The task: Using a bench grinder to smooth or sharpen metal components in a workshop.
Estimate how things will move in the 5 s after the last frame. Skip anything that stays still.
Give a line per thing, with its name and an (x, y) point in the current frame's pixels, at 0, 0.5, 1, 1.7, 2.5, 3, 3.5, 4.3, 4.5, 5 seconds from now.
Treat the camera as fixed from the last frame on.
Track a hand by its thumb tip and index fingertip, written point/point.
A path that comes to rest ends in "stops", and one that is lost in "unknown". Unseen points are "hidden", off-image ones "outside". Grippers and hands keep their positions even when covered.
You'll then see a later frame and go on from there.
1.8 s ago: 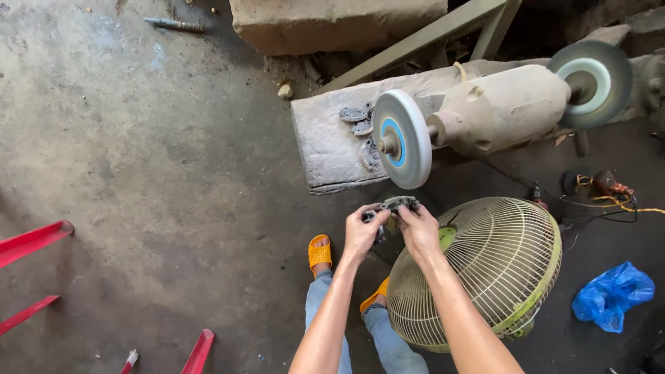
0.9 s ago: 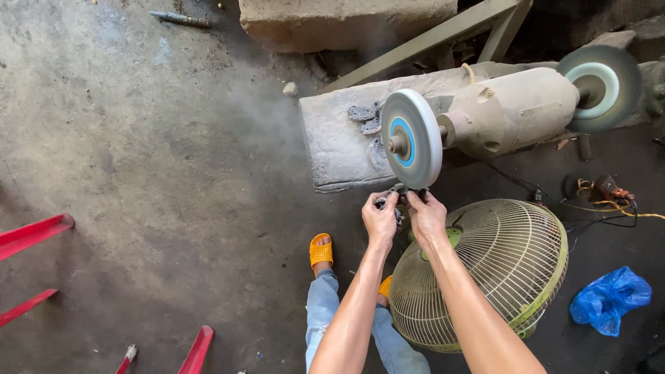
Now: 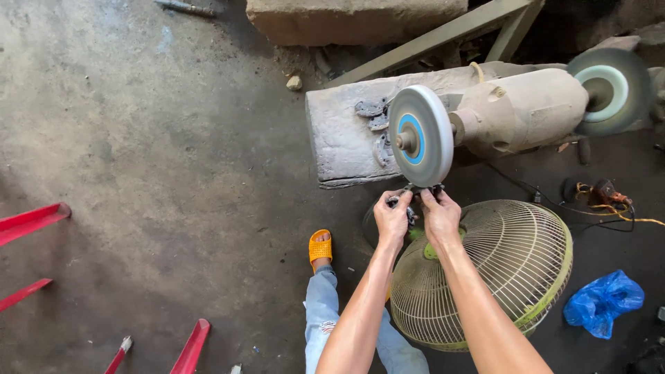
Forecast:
bunch of curved metal brake shoes: (409, 196) (410, 198) (395, 204) (316, 195) (357, 151) stops
curved metal brake shoes: (381, 151) (381, 151) (381, 151) (385, 159) (399, 225) (416, 212) (404, 192) (418, 193) (420, 192) (423, 192)
left hand: (411, 192)/(405, 193) (408, 196)/(402, 197) (399, 210)/(390, 206) (326, 207)/(312, 190) (391, 218)/(391, 210) (409, 206)/(388, 207) (395, 193)/(392, 194) (406, 192)/(403, 191) stops
right hand: (421, 189)/(425, 185) (419, 190)/(422, 186) (405, 199)/(406, 195) (374, 166)/(389, 163) (392, 226)/(389, 232) (406, 210)/(407, 209) (408, 189)/(409, 188) (419, 191)/(421, 190) (420, 191)/(422, 189) (426, 191)/(428, 189)

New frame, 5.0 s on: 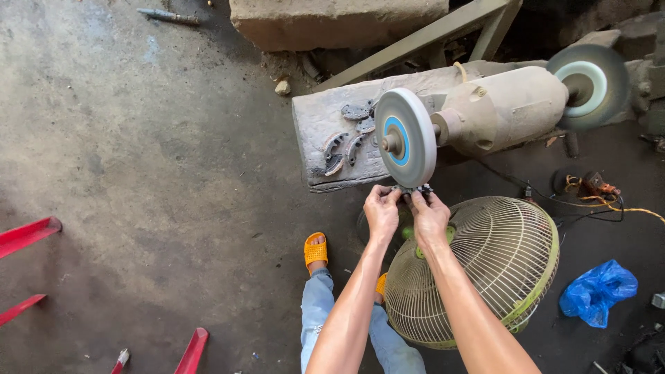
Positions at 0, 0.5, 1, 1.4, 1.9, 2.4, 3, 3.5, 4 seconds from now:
curved metal brake shoes: (409, 191) (398, 189) (411, 191) (402, 192) (389, 204) (404, 197) (401, 188) (407, 189) (411, 190)
left hand: (398, 191)/(396, 190) (390, 191)/(388, 191) (401, 191)/(398, 192) (399, 196)/(396, 198) (394, 215)/(372, 207) (400, 196)/(393, 194) (403, 187)/(401, 185) (410, 191)/(408, 190) (414, 192)/(413, 190)
right hand: (413, 190)/(416, 187) (404, 189)/(406, 187) (415, 190)/(417, 188) (414, 190)/(414, 189) (393, 200)/(391, 199) (410, 205)/(417, 198) (415, 190)/(419, 188) (423, 193)/(427, 190) (426, 193)/(432, 190)

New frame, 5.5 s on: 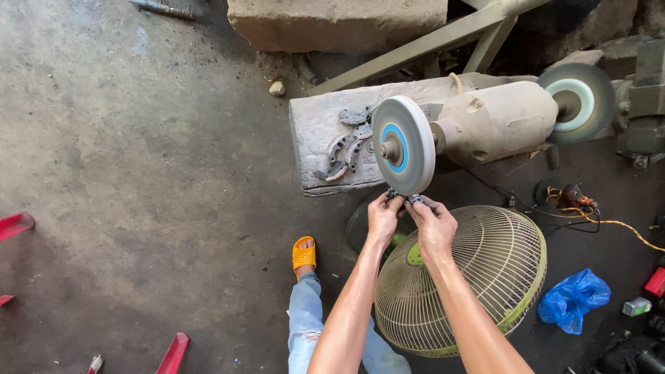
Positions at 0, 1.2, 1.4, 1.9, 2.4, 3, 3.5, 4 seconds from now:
curved metal brake shoes: (403, 196) (403, 196) (401, 195) (402, 195) (401, 197) (399, 195) (390, 199) (356, 203)
left hand: (403, 197)/(401, 192) (403, 196)/(402, 193) (401, 194)/(401, 191) (402, 197)/(400, 192) (404, 196)/(400, 190) (402, 197)/(398, 193) (391, 205)/(382, 191) (364, 202)/(358, 194)
right hand: (414, 202)/(420, 199) (414, 201)/(421, 199) (413, 200)/(419, 199) (414, 194)/(420, 193) (415, 195)/(421, 192) (413, 194)/(420, 192) (402, 206)/(408, 201) (362, 224)/(366, 215)

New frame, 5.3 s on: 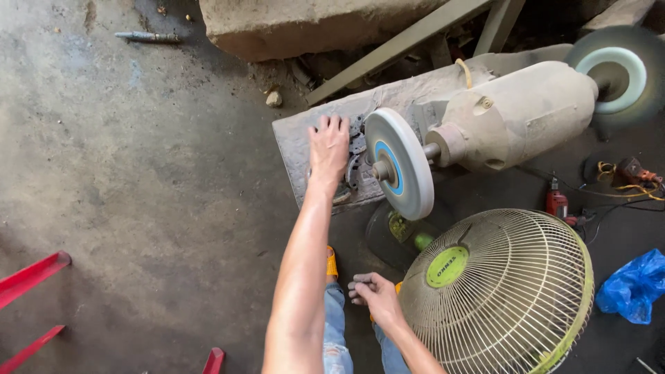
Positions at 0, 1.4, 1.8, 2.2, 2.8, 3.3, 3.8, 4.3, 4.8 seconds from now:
curved metal brake shoes: (339, 127) (401, 219) (400, 210) (408, 212) (400, 213) (411, 215) (399, 210) (410, 214) (392, 210)
left hand: (335, 135)/(343, 123) (404, 213)/(401, 208) (404, 206)/(404, 203) (412, 207)/(411, 204) (407, 210)/(405, 208) (415, 209)/(414, 206) (406, 207)/(405, 205) (416, 210)/(414, 206) (398, 210)/(392, 201)
right hand: (358, 284)/(353, 281) (419, 220)/(420, 213) (417, 215)/(419, 212) (424, 218)/(427, 214) (417, 220)/(420, 216) (425, 222)/(429, 218) (418, 217)/(421, 212) (427, 220)/(430, 215) (412, 208)/(416, 205)

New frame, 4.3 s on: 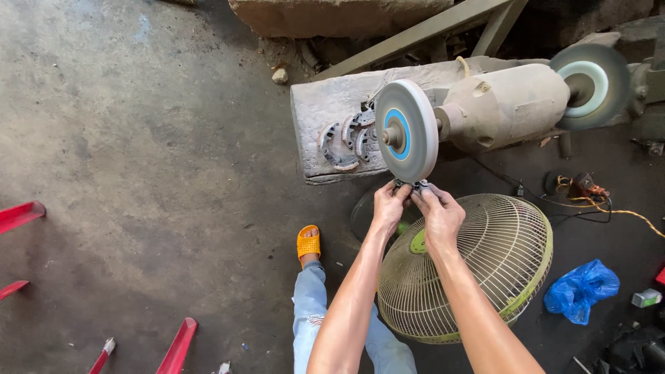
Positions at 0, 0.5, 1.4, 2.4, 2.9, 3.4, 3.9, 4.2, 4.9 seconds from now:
curved metal brake shoes: (408, 185) (392, 181) (401, 183) (397, 192) (400, 185) (397, 184) (385, 207) (395, 194) (400, 184)
left hand: (411, 185)/(410, 182) (396, 183)/(392, 175) (406, 185)/(402, 179) (399, 195)/(392, 187) (406, 185)/(400, 181) (400, 185)/(393, 179) (382, 218)/(373, 187) (389, 199)/(378, 191) (387, 186)/(386, 185)
right hand: (424, 190)/(427, 186) (410, 182)/(413, 180) (421, 184)/(427, 182) (411, 198)/(415, 193) (421, 185)/(425, 183) (412, 184)/(416, 181) (385, 214)/(389, 203) (398, 195)/(397, 189) (403, 183)/(404, 176)

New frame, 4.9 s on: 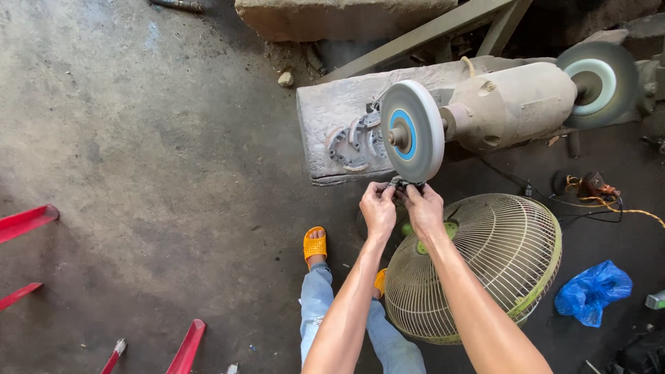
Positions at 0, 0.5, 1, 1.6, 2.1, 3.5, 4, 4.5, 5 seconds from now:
curved metal brake shoes: (403, 185) (417, 187) (406, 187) (405, 192) (406, 191) hidden (344, 150) stops
curved metal brake shoes: (372, 119) (372, 119) (372, 119) (372, 119) (372, 119) (365, 105) (355, 192) (407, 191) (404, 182)
left hand: (390, 187)/(389, 186) (401, 187)/(400, 185) (397, 191)/(396, 190) (396, 196)/(394, 195) (398, 199)/(396, 199) (362, 128)/(351, 112) (331, 185)/(338, 195) (405, 196)/(400, 187) (403, 180)/(405, 182)
right hand: (405, 184)/(407, 177) (419, 186)/(421, 180) (413, 186)/(413, 180) (415, 190)/(414, 189) (417, 190)/(415, 189) (357, 249)/(352, 244) (377, 225)/(386, 207) (417, 198)/(420, 195) (417, 185)/(419, 181)

